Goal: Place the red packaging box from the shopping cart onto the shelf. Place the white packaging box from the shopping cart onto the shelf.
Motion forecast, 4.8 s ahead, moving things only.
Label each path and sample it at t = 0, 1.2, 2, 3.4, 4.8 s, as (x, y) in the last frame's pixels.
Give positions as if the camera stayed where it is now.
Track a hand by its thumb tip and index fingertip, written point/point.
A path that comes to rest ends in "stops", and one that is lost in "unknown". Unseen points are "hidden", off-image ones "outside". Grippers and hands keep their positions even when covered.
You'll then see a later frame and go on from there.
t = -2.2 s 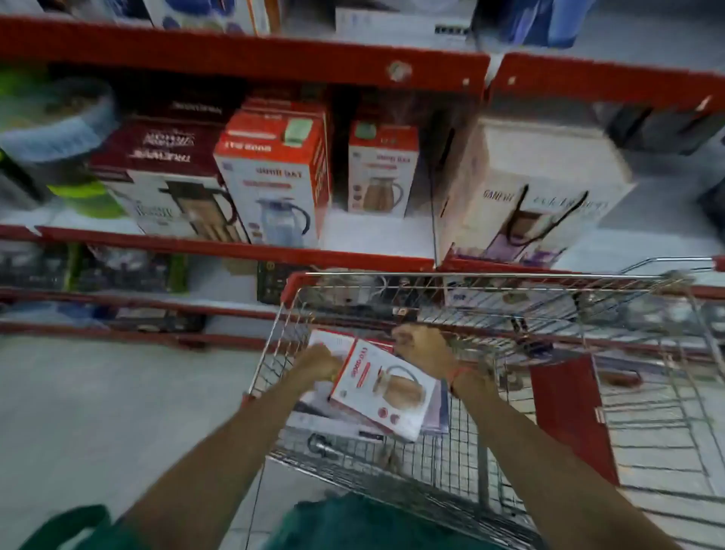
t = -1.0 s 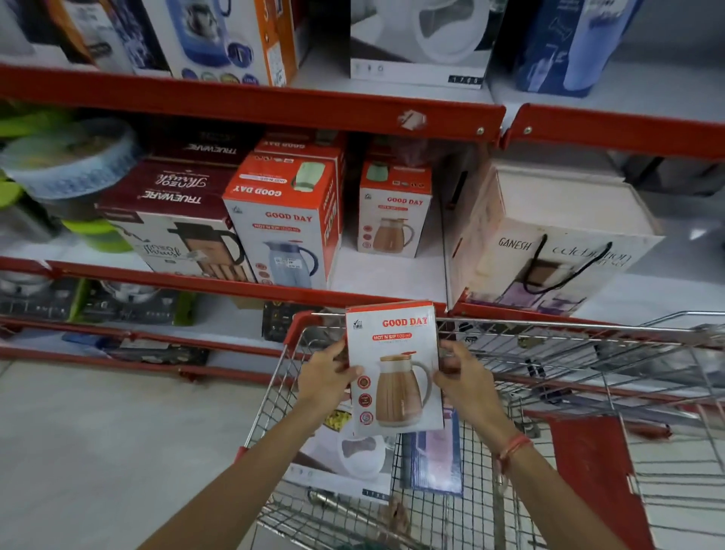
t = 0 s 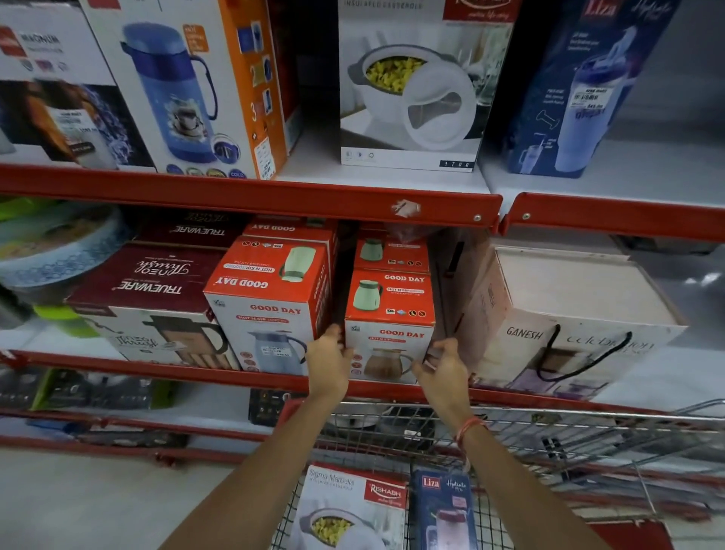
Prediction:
white Rishabh casserole box: (351, 516) (340, 549) outside (441, 54) hidden
blue Liza tumbler box: (445, 516) (445, 516) (445, 516) hidden (445, 544)
left hand: (353, 350)/(347, 336) (316, 542)/(309, 529) outside/(285, 510) (346, 108)/(321, 55) (418, 491)/(418, 475)
right hand: (409, 362)/(430, 348) outside (437, 549)/(434, 508) (489, 102)/(547, 39) (470, 499)/(465, 482)

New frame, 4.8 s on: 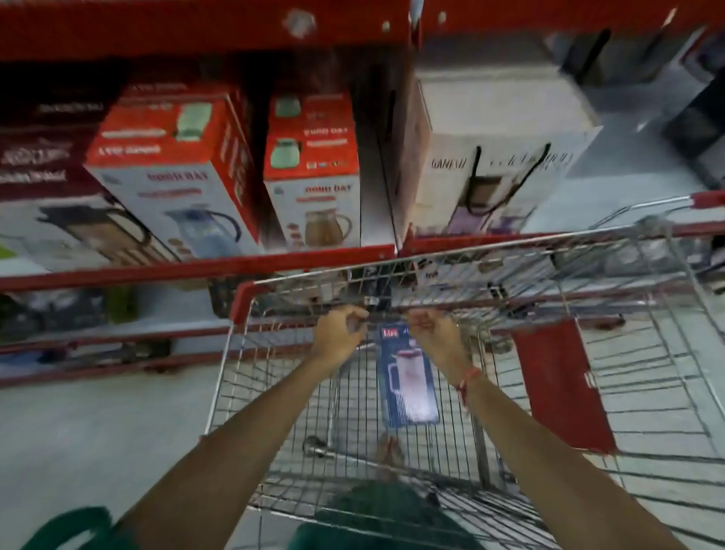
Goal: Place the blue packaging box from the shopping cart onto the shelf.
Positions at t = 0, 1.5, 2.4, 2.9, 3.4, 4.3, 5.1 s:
blue Liza tumbler box: (407, 374) (409, 328) outside outside outside outside outside
left hand: (365, 330)/(366, 318) (372, 358)/(363, 309) outside outside outside outside outside
right hand: (412, 327)/(408, 316) (429, 323)/(428, 302) outside outside outside outside outside

